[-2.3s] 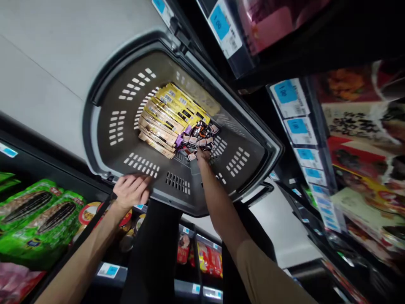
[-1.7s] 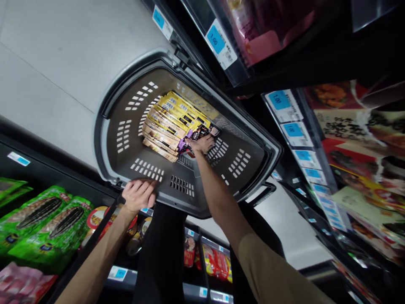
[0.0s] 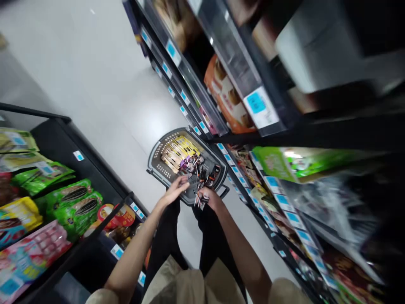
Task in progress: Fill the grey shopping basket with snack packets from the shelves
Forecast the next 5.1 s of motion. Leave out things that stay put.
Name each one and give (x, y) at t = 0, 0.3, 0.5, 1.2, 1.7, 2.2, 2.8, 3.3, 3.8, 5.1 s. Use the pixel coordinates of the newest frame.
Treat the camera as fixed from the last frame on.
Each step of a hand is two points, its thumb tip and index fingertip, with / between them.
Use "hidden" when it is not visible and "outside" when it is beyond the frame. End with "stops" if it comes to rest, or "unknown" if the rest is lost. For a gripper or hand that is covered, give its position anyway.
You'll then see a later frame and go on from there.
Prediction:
bunch of black snack packets: (205, 183) (199, 242) outside hidden hidden hidden hidden hidden hidden outside
left hand: (189, 184)/(188, 178) (204, 248)/(197, 223) outside unknown
right hand: (199, 186)/(199, 191) (191, 266)/(192, 253) outside unknown

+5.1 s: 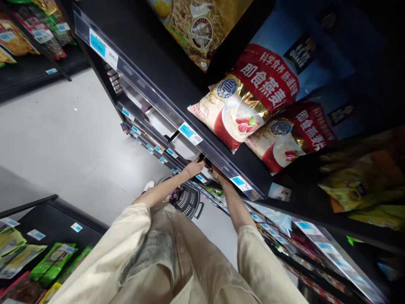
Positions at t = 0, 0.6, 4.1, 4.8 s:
small dark red snack packet: hidden hidden (178, 201) (203, 181)
left hand: (200, 171)/(207, 173) (200, 171)/(203, 172) (146, 214)/(148, 197) (146, 214)/(148, 200)
right hand: (207, 167)/(207, 162) (203, 166)/(202, 162) (178, 202)/(177, 201) (201, 182)/(202, 179)

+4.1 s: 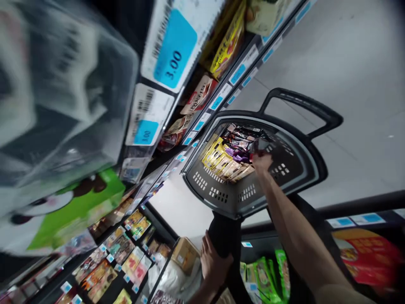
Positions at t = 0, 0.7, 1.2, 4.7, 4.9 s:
bunch of black snack packets: (239, 138) (239, 138) (239, 138) outside outside
small dark red snack packet: (255, 151) (168, 139) hidden hidden hidden
left hand: (228, 256)/(207, 228) (228, 255)/(210, 233) (223, 246)/(209, 230) unknown
right hand: (255, 153)/(255, 154) (166, 149)/(161, 146) (159, 142)/(153, 136) unknown

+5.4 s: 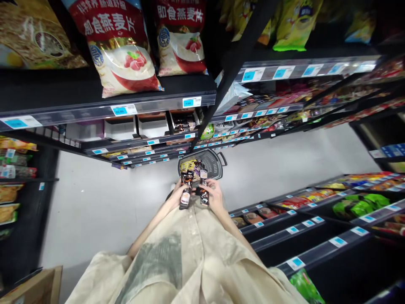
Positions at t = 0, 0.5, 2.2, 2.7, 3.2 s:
bunch of black snack packets: (194, 189) (192, 178) hidden hidden (190, 124)
left hand: (190, 186)/(188, 178) (193, 171)/(189, 166) unknown
right hand: (205, 189)/(199, 186) (199, 178)/(192, 178) (228, 188)/(223, 190) (226, 187)/(221, 189) (225, 187)/(221, 189)

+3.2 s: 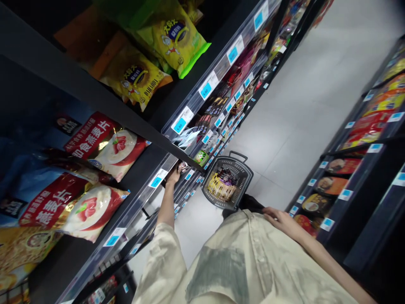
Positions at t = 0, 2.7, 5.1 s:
bunch of beige stick packets: hidden (228, 190) (282, 196)
left hand: (181, 167)/(178, 162) (217, 236)/(207, 217) unknown
right hand: (264, 214)/(261, 214) (223, 191)/(230, 194) (277, 195)/(277, 192)

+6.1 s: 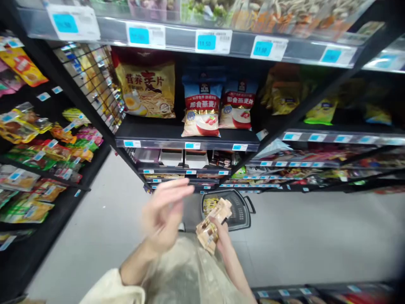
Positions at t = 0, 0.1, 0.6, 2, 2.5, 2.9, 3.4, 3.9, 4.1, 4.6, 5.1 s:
bunch of beige stick packets: (213, 225) (210, 217) (197, 221) (205, 223) (204, 219) stops
left hand: (190, 204)/(191, 191) (199, 204)/(197, 196) (196, 222)/(191, 220) (208, 232)/(202, 222) (204, 224)/(198, 217) (205, 221)/(201, 215) (202, 224)/(200, 217) (207, 222)/(200, 213) (208, 223)/(202, 216) (208, 228)/(202, 217) (209, 227)/(204, 218)
right hand: (210, 217)/(213, 214) (205, 212)/(208, 209) (197, 217)/(199, 213) (209, 226)/(208, 225) (201, 228)/(206, 221) (204, 224)/(206, 218) (213, 220)/(208, 221) (211, 219)/(211, 220) (210, 219)/(210, 224) (207, 220)/(209, 222) (208, 221)/(212, 223)

